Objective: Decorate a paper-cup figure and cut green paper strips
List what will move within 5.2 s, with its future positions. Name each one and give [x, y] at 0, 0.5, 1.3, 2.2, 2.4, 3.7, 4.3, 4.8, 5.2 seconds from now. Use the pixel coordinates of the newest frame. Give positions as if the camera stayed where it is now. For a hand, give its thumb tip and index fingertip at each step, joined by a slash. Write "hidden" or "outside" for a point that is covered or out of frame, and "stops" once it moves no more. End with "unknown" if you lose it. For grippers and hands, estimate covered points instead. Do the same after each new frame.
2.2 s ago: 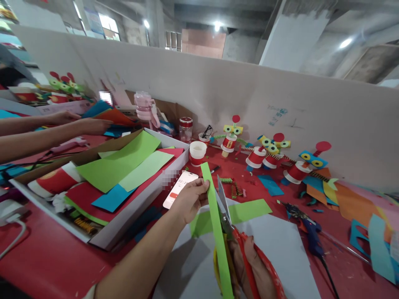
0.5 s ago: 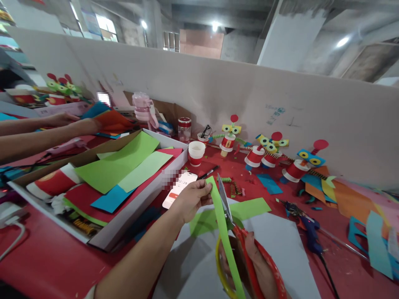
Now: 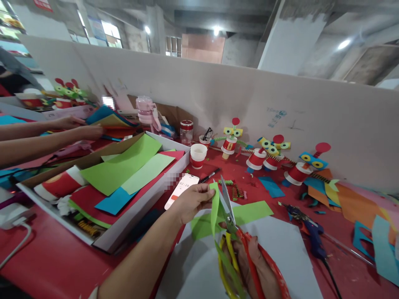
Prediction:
red and yellow scissors: [233, 228] [236, 226] [289, 232] [303, 275] stops
green paper strip: [219, 245] [217, 242] [243, 220] [232, 213] [234, 219] [246, 228] [236, 223] [238, 215] [238, 210]
green paper strip: hidden [217, 242] [241, 220] [232, 213] [234, 219] [246, 228] [236, 223] [238, 215] [242, 216]
left hand: [220, 191]/[212, 197] [217, 187]/[209, 193] [215, 187]/[207, 187] [204, 187]/[199, 181] [205, 197]/[205, 190] [212, 213]/[218, 211] [212, 213]/[221, 211] [213, 205]/[223, 211] [212, 196]/[220, 200]
right hand: [248, 236]/[222, 236] [255, 234]/[228, 235] [277, 235]/[284, 231] [250, 226]/[246, 210] [268, 226]/[265, 213] [300, 281]/[297, 259] [254, 234]/[253, 235] [263, 222]/[254, 217] [264, 220]/[257, 220]

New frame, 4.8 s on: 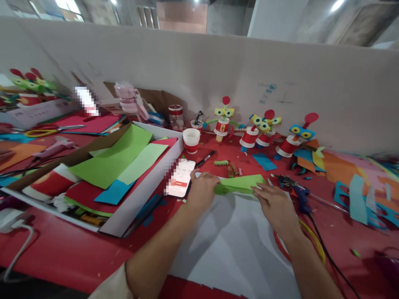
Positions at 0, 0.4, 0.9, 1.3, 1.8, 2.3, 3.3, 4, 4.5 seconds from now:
green paper strip: [236, 189] [234, 185] [209, 248] [226, 256] [226, 254] [225, 252] [217, 251] [218, 251] [214, 208]
left hand: [212, 184]/[222, 188] [209, 176]/[218, 179] [178, 264]/[194, 248] [220, 259]/[225, 259] [220, 254]/[223, 256] [218, 252]/[219, 257] [182, 242]/[168, 249] [167, 238]/[160, 236] outside/[252, 265]
right hand: [258, 193]/[250, 190] [258, 190]/[253, 192] [243, 265]/[234, 260] [248, 267]/[241, 266] [253, 264]/[250, 266] [253, 258]/[254, 265] [260, 259]/[272, 274] [278, 266]/[272, 257] [275, 254]/[275, 259]

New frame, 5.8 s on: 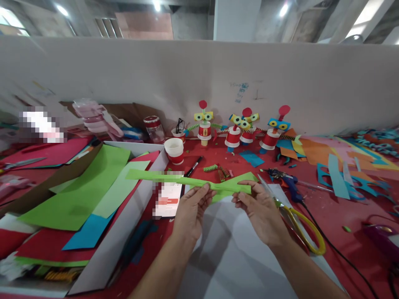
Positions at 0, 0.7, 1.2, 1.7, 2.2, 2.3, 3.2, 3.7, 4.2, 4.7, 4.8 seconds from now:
green paper strip: [190, 181] [226, 193] [227, 195] [240, 191] [246, 187] [245, 187] [240, 190] [215, 187] [179, 191] [169, 195] [168, 195]
left hand: [212, 185]/[206, 188] [221, 191]/[216, 196] [225, 194]/[218, 200] [193, 178]/[187, 183] [200, 186]/[197, 179] [199, 185]/[197, 181] [193, 178]/[183, 164] [211, 187]/[207, 190] [221, 193]/[219, 193] [221, 198]/[221, 196] [219, 198]/[220, 195]
right hand: [237, 194]/[238, 187] [230, 197]/[228, 200] [228, 197]/[227, 200] [239, 192]/[240, 198] [247, 188]/[250, 193] [247, 188]/[251, 194] [241, 192]/[242, 196] [238, 192]/[237, 196] [231, 197]/[231, 195] [231, 200]/[229, 196] [231, 200]/[229, 197]

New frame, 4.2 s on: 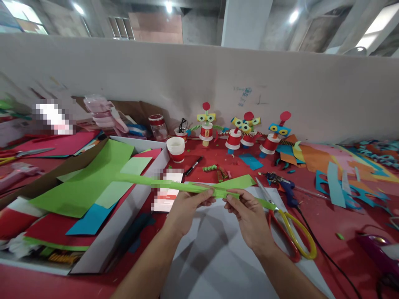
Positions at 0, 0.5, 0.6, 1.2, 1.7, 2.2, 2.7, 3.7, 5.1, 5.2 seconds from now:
green paper strip: [178, 186] [168, 189] [167, 189] [173, 184] [183, 175] [234, 282] [195, 268] [198, 272] [192, 258] [190, 259]
left hand: [217, 190]/[215, 191] [217, 195]/[217, 193] [215, 195]/[216, 193] [220, 193]/[215, 191] [234, 259]/[248, 248] unknown
right hand: [227, 195]/[227, 194] [226, 198]/[224, 195] [226, 198]/[224, 195] [222, 198]/[222, 195] [234, 189]/[236, 185] [236, 240]/[234, 243] [228, 206]/[229, 207] [228, 210]/[228, 211] [228, 204]/[228, 203] [227, 204]/[227, 203]

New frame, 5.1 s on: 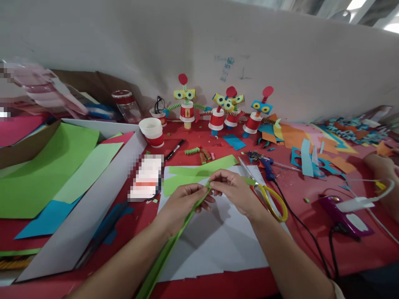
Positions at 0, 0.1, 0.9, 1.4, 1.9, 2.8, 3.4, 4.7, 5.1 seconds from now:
green paper strip: [173, 241] [171, 242] [180, 241] [177, 245] [181, 235] stops
right hand: [210, 184]/[210, 183] [209, 185]/[209, 184] [209, 183]/[211, 182] [210, 180]/[210, 176] [210, 180]/[210, 174] [207, 178]/[215, 189] [205, 181]/[209, 189] stops

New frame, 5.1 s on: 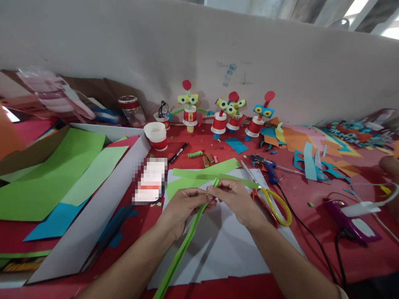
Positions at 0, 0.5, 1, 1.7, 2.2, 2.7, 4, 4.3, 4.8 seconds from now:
green paper strip: [186, 241] [185, 240] [181, 240] [175, 243] [183, 243] [190, 241] [198, 238] [199, 239] [185, 239]
left hand: [215, 196]/[213, 197] [216, 196]/[212, 197] [217, 197]/[215, 201] [215, 194]/[212, 198] [214, 190]/[214, 194] [215, 194]/[209, 193] [209, 197]/[204, 185] [211, 195]/[205, 186] [217, 196]/[214, 193]
right hand: [209, 186]/[213, 193] [220, 174]/[217, 178] [218, 188]/[214, 188] [218, 191]/[216, 191] [216, 189]/[218, 188] [215, 186]/[218, 186] [218, 177]/[214, 180] [210, 186]/[213, 194] [221, 174]/[222, 179]

